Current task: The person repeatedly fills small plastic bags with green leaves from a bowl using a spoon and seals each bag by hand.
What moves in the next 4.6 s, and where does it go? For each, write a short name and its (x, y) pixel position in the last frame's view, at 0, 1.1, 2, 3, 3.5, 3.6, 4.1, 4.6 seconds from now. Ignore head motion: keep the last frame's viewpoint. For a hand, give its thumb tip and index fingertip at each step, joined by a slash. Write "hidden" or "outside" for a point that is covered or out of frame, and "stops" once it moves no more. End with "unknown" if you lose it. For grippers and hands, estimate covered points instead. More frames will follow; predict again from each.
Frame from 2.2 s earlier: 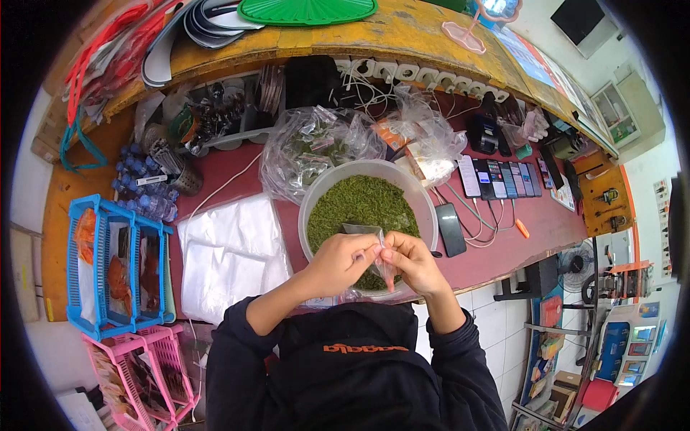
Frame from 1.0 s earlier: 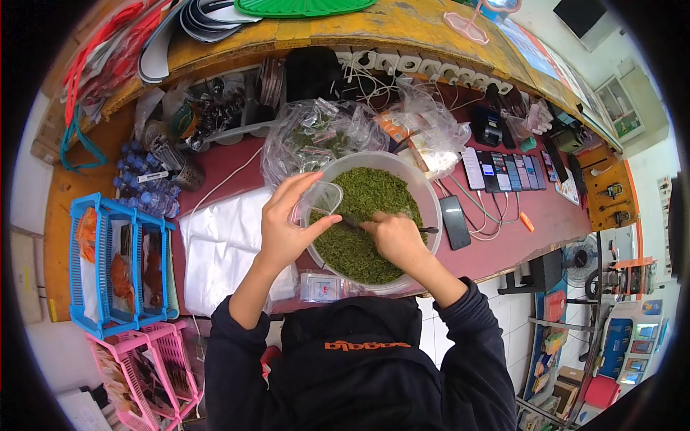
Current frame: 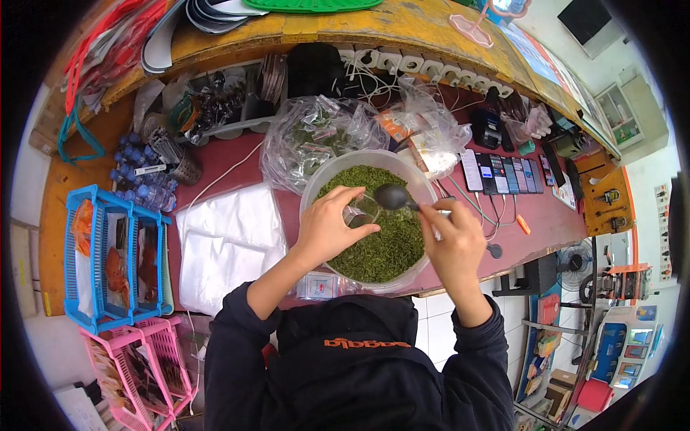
black long-handled spoon: (423, 212) (397, 241) (397, 241) (391, 223) (389, 217) (388, 217) (392, 222) (392, 226)
small clear zip bag: (361, 212) (370, 234) hidden hidden hidden hidden hidden hidden
small clear zip bag: hidden hidden (382, 207) (381, 226) (331, 193) (333, 191) (316, 185) (318, 188)
left hand: (373, 228)/(362, 190) (367, 224)/(369, 221) (361, 205)/(368, 197) (386, 242)/(392, 211) (348, 215)/(331, 170) (351, 217)/(333, 167) (336, 204)/(315, 156) (331, 207)/(317, 164)
right hand: (425, 215)/(426, 208) (378, 229)/(382, 228) (410, 211)/(413, 209) (392, 240)/(390, 221) (374, 218)/(366, 210) (355, 221)/(349, 215) (384, 226)/(384, 219) (385, 230)/(386, 223)

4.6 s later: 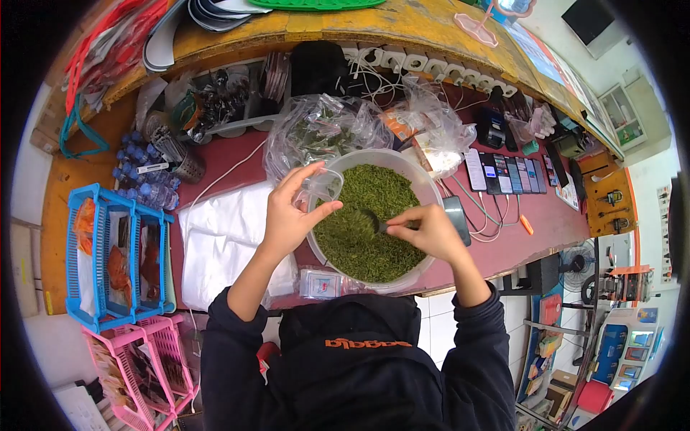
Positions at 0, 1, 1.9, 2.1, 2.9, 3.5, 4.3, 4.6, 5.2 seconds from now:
black long-handled spoon: (397, 226) (390, 232) hidden hidden hidden hidden (380, 226) (382, 240) (420, 213)
small clear zip bag: (322, 187) (359, 210) (374, 242) (368, 237) hidden hidden hidden hidden hidden
small clear zip bag: hidden hidden hidden hidden (381, 219) (380, 243) (330, 191) (323, 188) (363, 212)
left hand: (336, 207)/(322, 163) (361, 214)/(361, 183) (373, 226)/(375, 223) (361, 218)/(366, 218) (381, 229)/(371, 217) (371, 242)/(366, 227) (341, 214)/(330, 166) (336, 210)/(319, 159) (376, 228)/(368, 186)
right hand: (389, 230)/(390, 223) (382, 221)/(380, 216) (388, 231)/(392, 230) (396, 235)/(399, 238) (388, 227)/(399, 228) (398, 242)/(405, 246) (379, 232)/(367, 227) (386, 244)/(385, 240) (424, 221)/(425, 211)

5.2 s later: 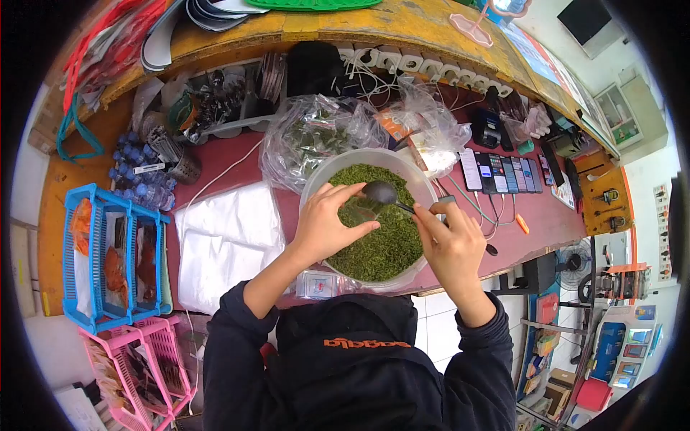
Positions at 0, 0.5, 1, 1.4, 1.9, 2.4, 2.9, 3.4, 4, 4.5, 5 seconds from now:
black long-handled spoon: (415, 211) (398, 238) stops
small clear zip bag: (359, 210) (363, 209) (371, 228) (364, 219) hidden hidden hidden hidden hidden hidden hidden
left hand: (372, 226)/(364, 184) (369, 220)/(358, 179) (357, 220)/(358, 215) (356, 192)/(355, 189) (300, 257)/(293, 257) (356, 301)/(352, 288) (322, 282)/(325, 283) stops
right hand: (420, 219)/(421, 208) (379, 216)/(381, 208) (386, 228)/(389, 225) (399, 224)/(402, 224) (363, 291)/(366, 287) (365, 300)/(369, 299) (344, 289)/(347, 283) (338, 288)/(344, 277) (338, 287)/(343, 279) (343, 287)/(344, 283) (338, 279)/(343, 271)

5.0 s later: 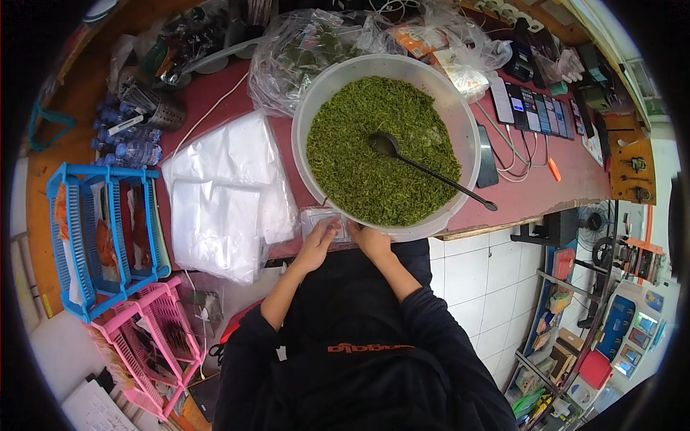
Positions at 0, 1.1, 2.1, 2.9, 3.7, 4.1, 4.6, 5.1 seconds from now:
stack of small red-striped zip bags: hidden (360, 233) (371, 269) (363, 258) (367, 269) (371, 278) (371, 294) (376, 310)
left hand: (334, 230)/(336, 219) (323, 222)/(328, 218) (368, 264)/(369, 259) (357, 253)/(356, 244) (364, 266)/(364, 256) (361, 270)/(379, 262) (372, 302)/(385, 303) (367, 326)/(402, 268)
right hand: (349, 221)/(356, 210) (368, 229)/(374, 218) (398, 265)/(385, 244) (386, 289)/(393, 277) (375, 276)/(373, 259) (380, 278)/(383, 268) (377, 293)/(383, 274) (386, 306)/(391, 295)

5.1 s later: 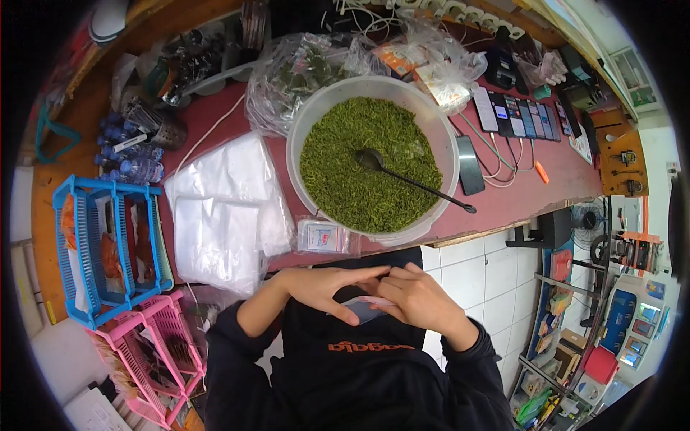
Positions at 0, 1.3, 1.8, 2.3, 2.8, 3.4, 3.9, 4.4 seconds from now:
black long-handled spoon: (410, 180) (410, 180) (410, 180) (405, 183) (400, 186) (394, 186) (428, 128) (408, 131)
stack of small red-striped zip bags: (367, 308) (355, 186) (364, 201) (368, 172) (270, 158) (243, 172) (233, 179) (221, 178)
small clear zip bag: hidden (377, 145) (374, 172) (395, 163) (311, 143) (281, 152) (266, 157) (247, 158)
left hand: (358, 323)/(389, 270) (388, 191)/(386, 188) (388, 194)/(366, 197) (385, 178)/(385, 138) (320, 171)/(307, 122) (295, 178)/(268, 122) (277, 183)/(253, 131) (265, 181)/(240, 132)
right hand: (376, 305)/(380, 295) (380, 193)/(394, 194) (398, 174)/(408, 191) (407, 191)/(404, 163) (403, 182)/(404, 171) (404, 192)/(395, 179) (419, 135)/(423, 134) (405, 137)/(408, 142)

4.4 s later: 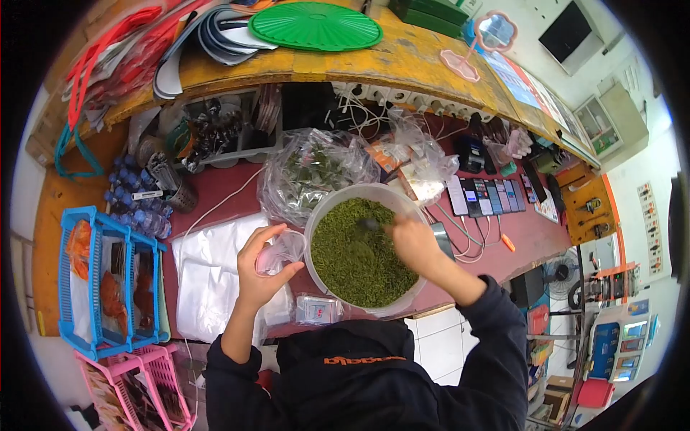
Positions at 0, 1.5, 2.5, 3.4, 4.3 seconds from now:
black long-handled spoon: (397, 230) (420, 263) (417, 269) stops
stack of small red-striped zip bags: (266, 260) (314, 251) (358, 247) (327, 223) (355, 259)
small clear zip bag: (288, 248) (334, 241) (368, 233) (352, 231) (392, 260)
left hand: (300, 266)/(284, 228) (341, 259)/(330, 222) (374, 248)/(361, 216) (347, 221)/(346, 207) (379, 253)/(379, 249)
right hand: (395, 235)/(396, 238) (415, 266)/(412, 261) (397, 253)/(398, 243) (369, 236)/(372, 227) (390, 256)/(396, 256)

